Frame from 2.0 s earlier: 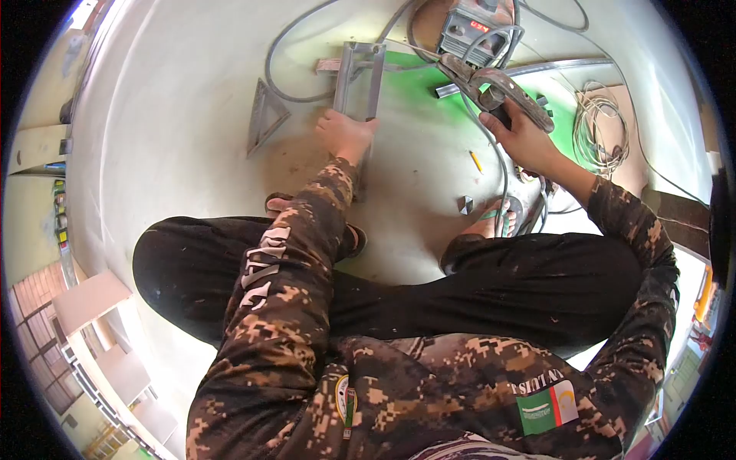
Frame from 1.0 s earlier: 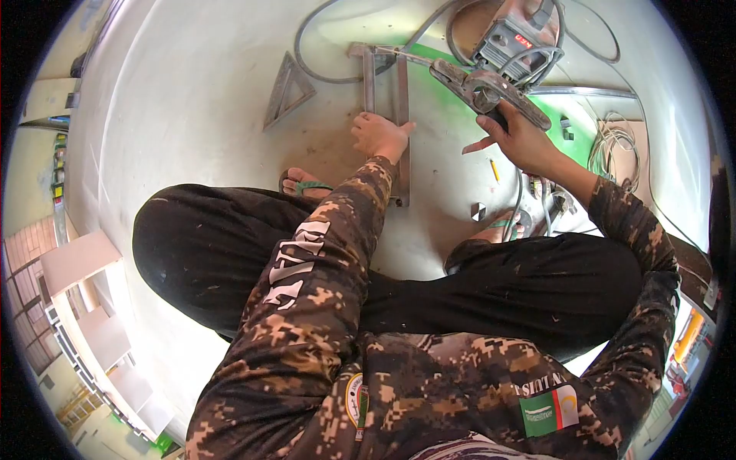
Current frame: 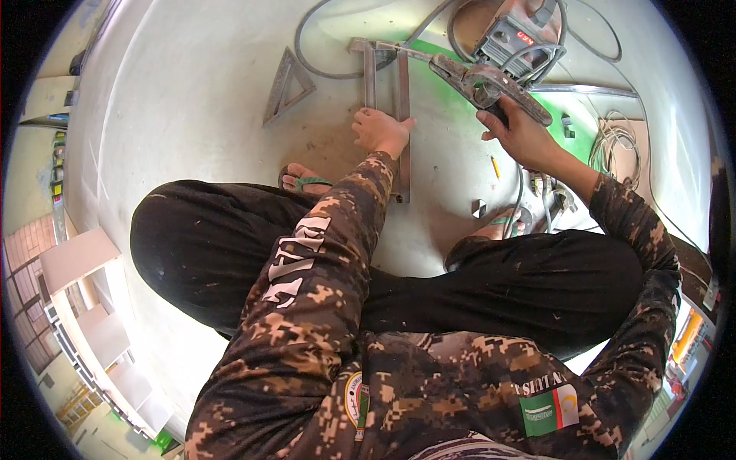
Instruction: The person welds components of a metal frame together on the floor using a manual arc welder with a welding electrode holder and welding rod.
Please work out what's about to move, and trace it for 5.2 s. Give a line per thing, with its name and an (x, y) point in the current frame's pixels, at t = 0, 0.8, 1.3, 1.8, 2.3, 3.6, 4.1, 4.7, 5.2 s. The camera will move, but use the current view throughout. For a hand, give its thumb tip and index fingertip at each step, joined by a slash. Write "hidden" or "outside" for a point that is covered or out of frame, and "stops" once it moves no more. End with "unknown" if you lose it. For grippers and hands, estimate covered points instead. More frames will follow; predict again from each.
rectangular metal frame: (388, 103) (387, 103) (386, 102) (387, 102) (407, 106) (407, 106) (407, 106) stops
electrode holder with welding rod: (485, 87) (485, 88) (485, 85) (499, 81) (522, 99) (517, 100) (513, 106) (504, 97) (503, 98)
left hand: (411, 122)/(363, 114) (411, 122)/(363, 114) (413, 121)/(364, 115) (411, 123)/(367, 115) (424, 129)/(381, 111) (424, 130)/(380, 112) (425, 129)/(381, 112) (421, 126)/(376, 109) (421, 126)/(375, 107)
right hand: (480, 115)/(489, 115) (480, 114)/(486, 114) (482, 112)/(490, 108) (491, 108)/(500, 111) (514, 124)/(518, 128) (510, 124)/(518, 124) (507, 129)/(511, 129) (501, 123)/(508, 120) (502, 122)/(507, 124)

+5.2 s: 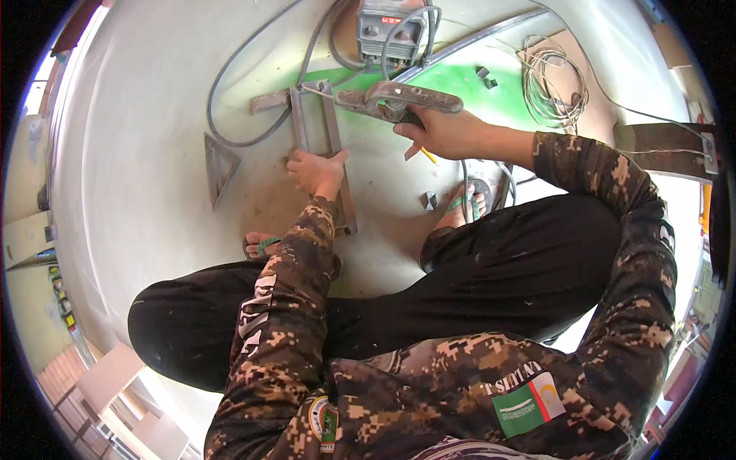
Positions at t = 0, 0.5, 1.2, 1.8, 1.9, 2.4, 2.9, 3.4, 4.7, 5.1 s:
rectangular metal frame: (319, 140) (327, 138) (331, 137) (328, 137) (328, 137) (325, 138) (321, 138) (302, 130) (338, 146) (364, 143)
electrode holder with welding rod: (391, 101) (391, 99) (390, 102) (394, 90) (393, 95) (394, 90) (397, 87) (459, 69) (472, 68) (485, 61)
left hand: (344, 154)/(297, 156) (344, 154)/(297, 156) (344, 153)/(298, 155) (345, 153)/(298, 155) (345, 153)/(298, 156) (344, 153)/(299, 154) (345, 153)/(298, 154) (333, 138)/(289, 143) (358, 161)/(314, 156) (357, 98)/(347, 99)
right hand: (397, 127)/(409, 122) (395, 128)/(406, 115) (397, 129)/(407, 114) (397, 118)/(409, 115) (396, 120)/(409, 117) (396, 120)/(414, 121) (399, 115)/(414, 118) (454, 91)/(455, 99) (468, 89)/(464, 98) (481, 82)/(474, 92)

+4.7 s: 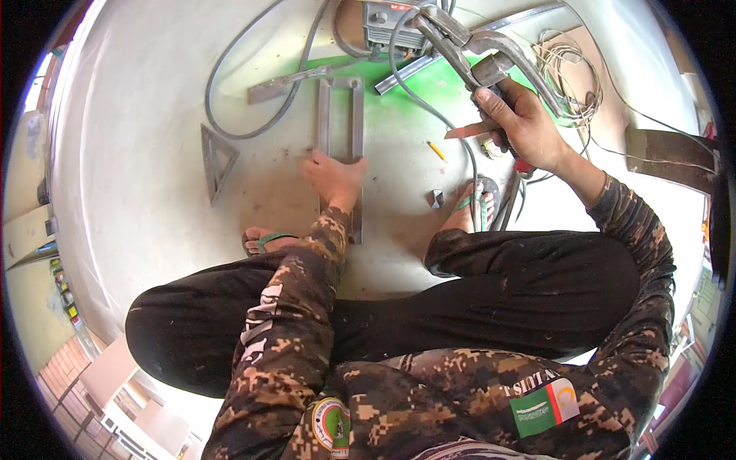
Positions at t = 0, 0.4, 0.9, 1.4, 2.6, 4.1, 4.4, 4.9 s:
rectangular metal frame: (340, 147) (368, 148) (371, 117) (371, 117) (371, 117) (338, 173) stops
electrode holder with welding rod: (485, 67) (501, 60) (517, 57) (520, 58) (514, 61) (399, 87) (392, 81) (384, 79)
left hand: (362, 158)/(317, 153) (362, 94)/(352, 94) (377, 53)/(368, 53) (360, 67)/(353, 64) (353, 67)/(347, 64) (374, 186)/(322, 162) (373, 191)/(325, 163) (372, 191)/(330, 166)
right hand: (481, 90)/(475, 98) (496, 84)/(487, 92) (514, 80)/(501, 93) (517, 83)/(496, 83) (511, 85)/(501, 98) (402, 112)/(415, 122) (392, 107)/(409, 117) (386, 106)/(404, 116)

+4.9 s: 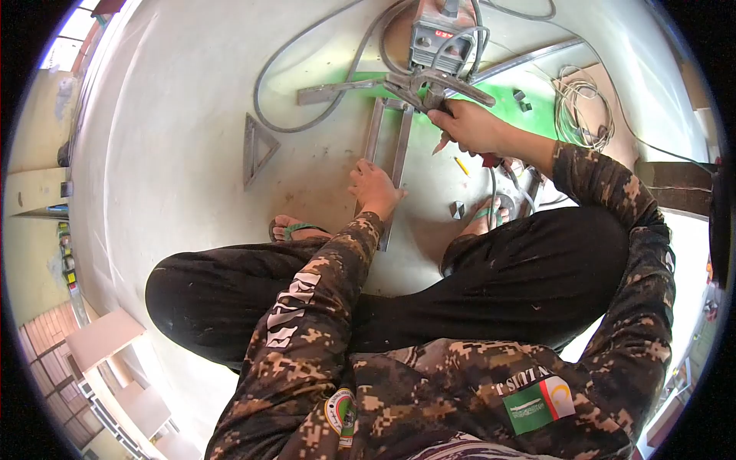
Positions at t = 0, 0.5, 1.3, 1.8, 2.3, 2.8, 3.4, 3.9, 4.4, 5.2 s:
rectangular metal frame: (384, 161) (382, 161) (385, 165) (383, 169) (391, 162) (273, 62) (224, 188) (234, 175) stops
electrode holder with welding rod: (430, 91) (387, 95) (443, 63) (509, 74) (647, 264) (563, 338) hidden hidden hidden hidden
flat metal grounding plate on cable: (322, 93) (322, 93) (322, 93) (322, 93) (322, 93) (322, 93) (322, 93) (322, 93) (328, 97) (345, 136)
left hand: (403, 193)/(368, 166) (405, 193)/(367, 162) (404, 189)/(364, 173) (397, 188)/(360, 173) (396, 184)/(357, 166) (270, 93)/(237, 68) (241, 224)/(224, 220) (278, 145)/(270, 125) (312, 108)/(315, 89) (347, 148)/(340, 139)
right hand: (430, 112)/(443, 124) (393, 117)/(408, 120) (437, 88)/(440, 99) (497, 108)/(501, 101) (625, 256)/(622, 258) (573, 331)/(568, 332) (569, 322)/(563, 319) (544, 121)/(544, 108) (511, 179)/(510, 166) (511, 181)/(509, 168)

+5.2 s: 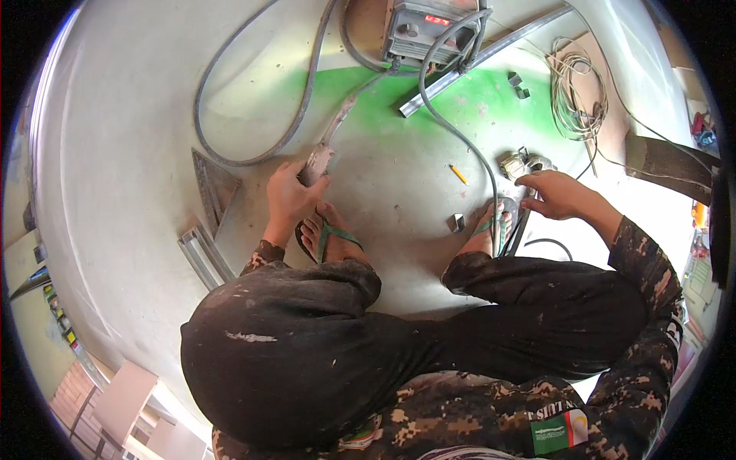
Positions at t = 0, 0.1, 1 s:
left hand: (324, 183)/(313, 170) (324, 187)/(311, 169) (314, 193)/(293, 165)
right hand: (526, 204)/(522, 184) (527, 205)/(522, 184) (593, 161)/(589, 156)

